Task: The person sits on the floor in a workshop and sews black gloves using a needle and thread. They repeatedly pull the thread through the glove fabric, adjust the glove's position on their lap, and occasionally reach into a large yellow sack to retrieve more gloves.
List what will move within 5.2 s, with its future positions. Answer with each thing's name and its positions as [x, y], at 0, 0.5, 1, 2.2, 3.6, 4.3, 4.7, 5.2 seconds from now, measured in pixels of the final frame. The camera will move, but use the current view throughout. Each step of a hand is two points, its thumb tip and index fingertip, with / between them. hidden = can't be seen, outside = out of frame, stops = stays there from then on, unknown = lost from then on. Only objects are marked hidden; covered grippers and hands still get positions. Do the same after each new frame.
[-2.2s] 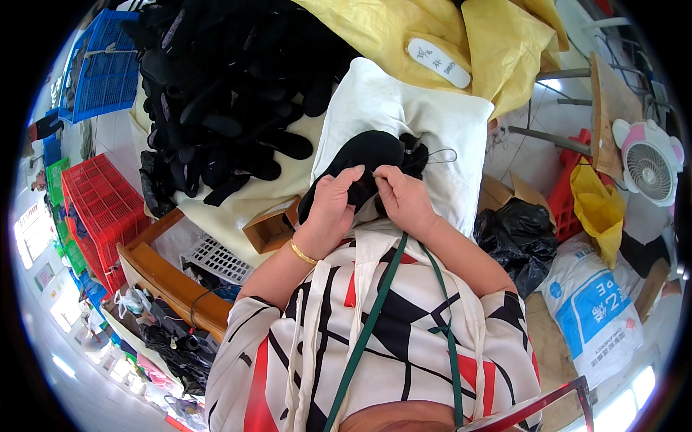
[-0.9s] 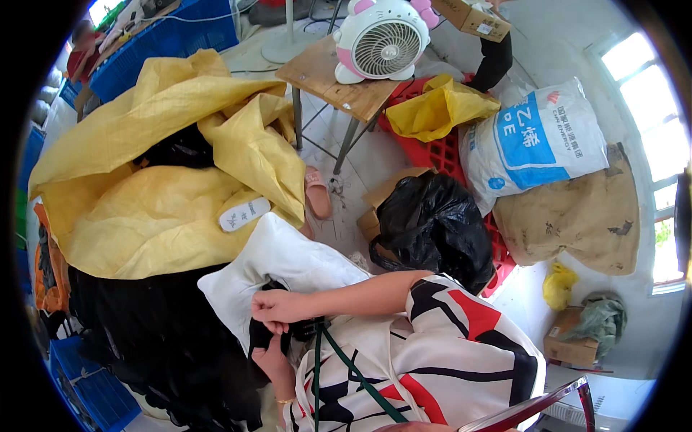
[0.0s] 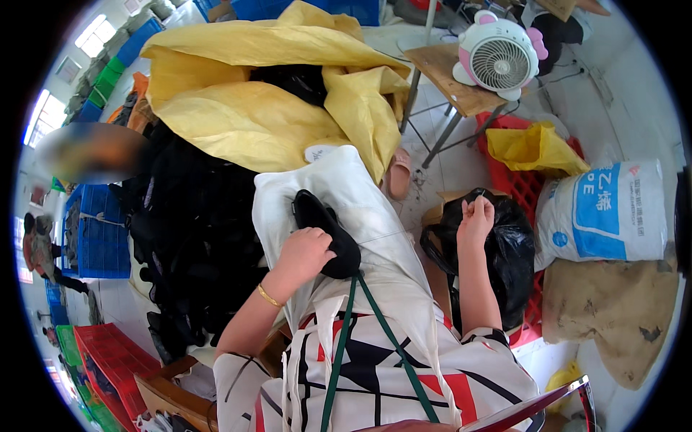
black cloth shoe: [329, 234] [328, 240] [329, 233] [326, 229] [328, 227] [324, 221] stops
needle with black thread: [476, 199] [351, 238] hidden hidden hidden hidden hidden hidden
large yellow woven sack: [281, 95] [281, 95] [264, 91] [273, 104] [269, 107] [272, 92] [266, 84] [277, 100]
left hand: [331, 256]/[326, 248] [331, 261]/[326, 250] [331, 265]/[331, 247] [328, 253]/[326, 238] [327, 255]/[327, 238] [268, 155]/[268, 151] [245, 47]/[241, 34] [251, 121]/[254, 110]
right hand: [478, 196]/[479, 199] [359, 239]/[357, 233] [291, 53]/[291, 26] [312, 140]/[320, 136] [309, 144]/[318, 138] [299, 152]/[299, 152] [295, 14]/[303, 6] [321, 86]/[324, 84]

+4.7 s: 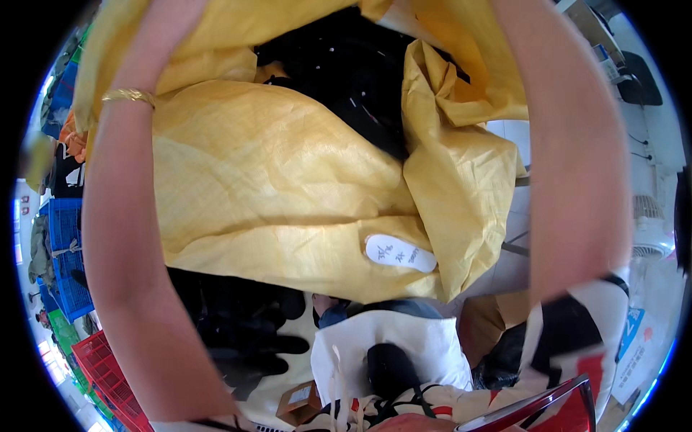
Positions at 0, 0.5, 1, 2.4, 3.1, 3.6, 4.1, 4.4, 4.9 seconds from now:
black cloth shoe: [390, 370] [390, 370] [390, 370] [390, 370] [388, 372] [389, 382] [387, 387] [383, 378] [394, 365]
needle with black thread: hidden hidden hidden [449, 400] [429, 414] [427, 393] [463, 396] hidden hidden
large yellow woven sack: [314, 151] [321, 150] [322, 162] [351, 255] stops
left hand: [259, 45]/[252, 0] [271, 200]/[275, 171] [240, 176]/[236, 150] [371, 415]/[370, 408] [389, 417]/[386, 410] [394, 416]/[385, 416] [395, 420]/[390, 416] [400, 425]/[394, 423] [410, 414]/[405, 409]
right hand: outside [404, 133]/[406, 124] [452, 137]/[457, 129] [445, 402]/[444, 397] [434, 417]/[436, 411] [429, 403]/[430, 401] [463, 396]/[461, 396] [506, 359]/[508, 369] [495, 324]/[492, 332]

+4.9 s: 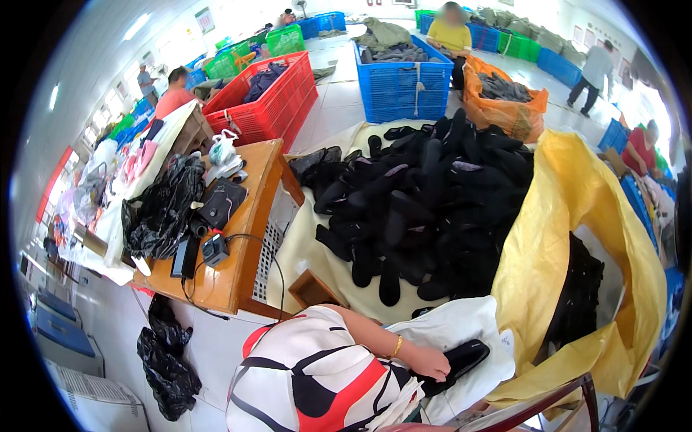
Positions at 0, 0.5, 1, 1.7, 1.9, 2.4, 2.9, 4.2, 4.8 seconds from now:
needle with black thread: hidden hidden outside [434, 381] [434, 381] [434, 383] [431, 389] [438, 372] [433, 380]
left hand: [442, 383]/[435, 381] [441, 385]/[441, 381] [441, 370]/[437, 372] [437, 371]/[434, 374] [437, 372]/[434, 374] [437, 374]/[436, 375] [430, 386]/[432, 383] [431, 380]/[431, 379] [418, 380]/[421, 377]
right hand: [505, 412]/[501, 413] [508, 421]/[507, 419] outside [429, 391]/[431, 386] [429, 391]/[431, 386] [429, 391]/[429, 387] [429, 392]/[425, 393] [443, 378]/[444, 377] [435, 383]/[438, 385]

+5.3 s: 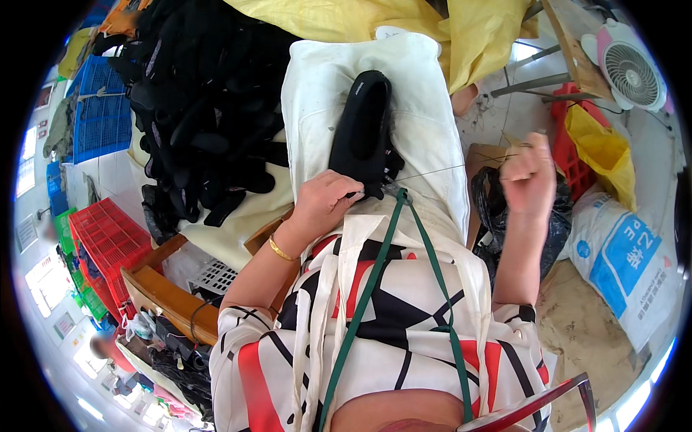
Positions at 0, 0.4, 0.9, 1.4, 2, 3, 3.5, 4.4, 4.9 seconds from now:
needle with black thread: [523, 144] [549, 147] [371, 177] [368, 178] [366, 177] [438, 109] [417, 123] [365, 181] [363, 180]
left hand: [354, 195]/[359, 188] [352, 191]/[358, 185] [355, 193]/[358, 186] [356, 192]/[358, 186] [358, 194]/[357, 186] [356, 188]/[357, 181] [356, 186]/[354, 175] [344, 192]/[351, 180] [345, 193]/[350, 180]
right hand: [540, 140]/[534, 150] [567, 150]/[563, 147] [384, 184]/[379, 178] [383, 184]/[377, 177] [373, 178]/[375, 171] [453, 88]/[441, 96] [421, 129]/[417, 128] [378, 188]/[376, 183] [370, 187]/[376, 184]

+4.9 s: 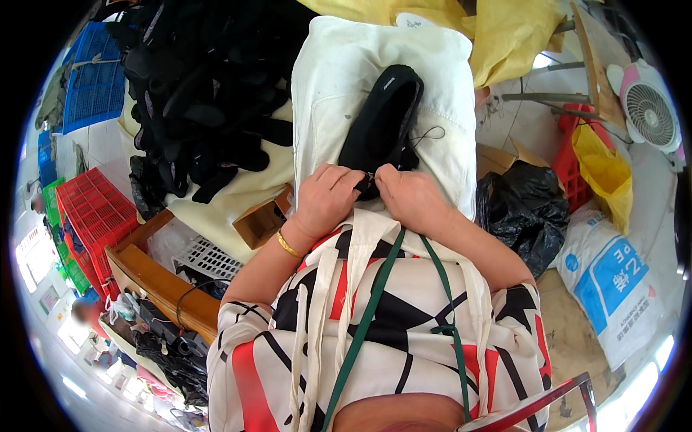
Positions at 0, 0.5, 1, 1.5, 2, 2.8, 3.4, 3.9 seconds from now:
needle with black thread: [373, 176] [370, 168] [373, 166] [409, 125] [471, 122] [379, 140] [375, 109] [396, 115]
left hand: [353, 187]/[360, 176] [361, 190]/[367, 177] [368, 187]/[370, 181] [375, 182]/[376, 171] [353, 183]/[365, 171] [365, 179]/[363, 171] [366, 177]/[363, 170] [364, 189]/[336, 174]
right hand: [380, 184]/[386, 181] [377, 170]/[379, 164] [375, 164]/[380, 165] [419, 108]/[416, 125] [480, 127]/[480, 116] [392, 162]/[396, 160] [378, 108]/[388, 121] [395, 117]/[400, 128]

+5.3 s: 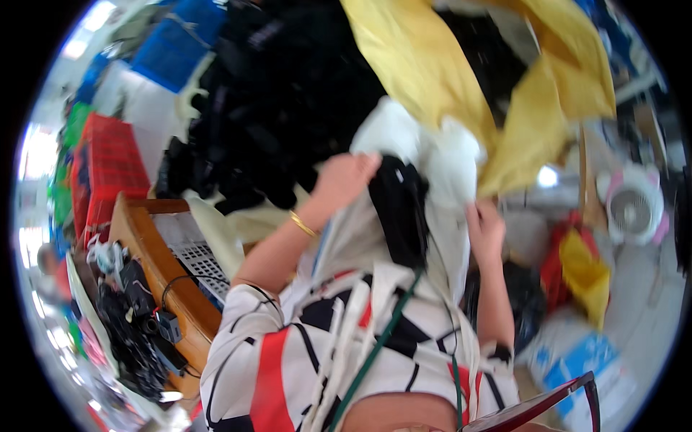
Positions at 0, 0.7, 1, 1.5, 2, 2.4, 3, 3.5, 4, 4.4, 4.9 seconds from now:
needle with black thread: hidden [414, 177] [411, 171] [403, 172] [430, 170] [429, 183] [438, 207] [501, 247] [402, 188] [397, 188] [392, 188]
left hand: [378, 159]/[368, 176] [391, 192]/[383, 185] [389, 192]/[386, 182] [387, 193]/[378, 187] [387, 175]/[371, 189] [386, 174]/[371, 189] [395, 177]/[387, 173] [412, 183]/[388, 178] [387, 176]/[370, 183] [388, 177]/[377, 185] [387, 176]/[377, 185]
right hand: [470, 206]/[473, 212] [405, 195]/[409, 186] [403, 195]/[406, 185] [397, 193]/[404, 187] [433, 173]/[439, 182] [450, 169]/[442, 187] [448, 200]/[441, 202] [497, 250]/[495, 246] [408, 197]/[406, 196] [406, 199]/[404, 197] [399, 200]/[403, 196]

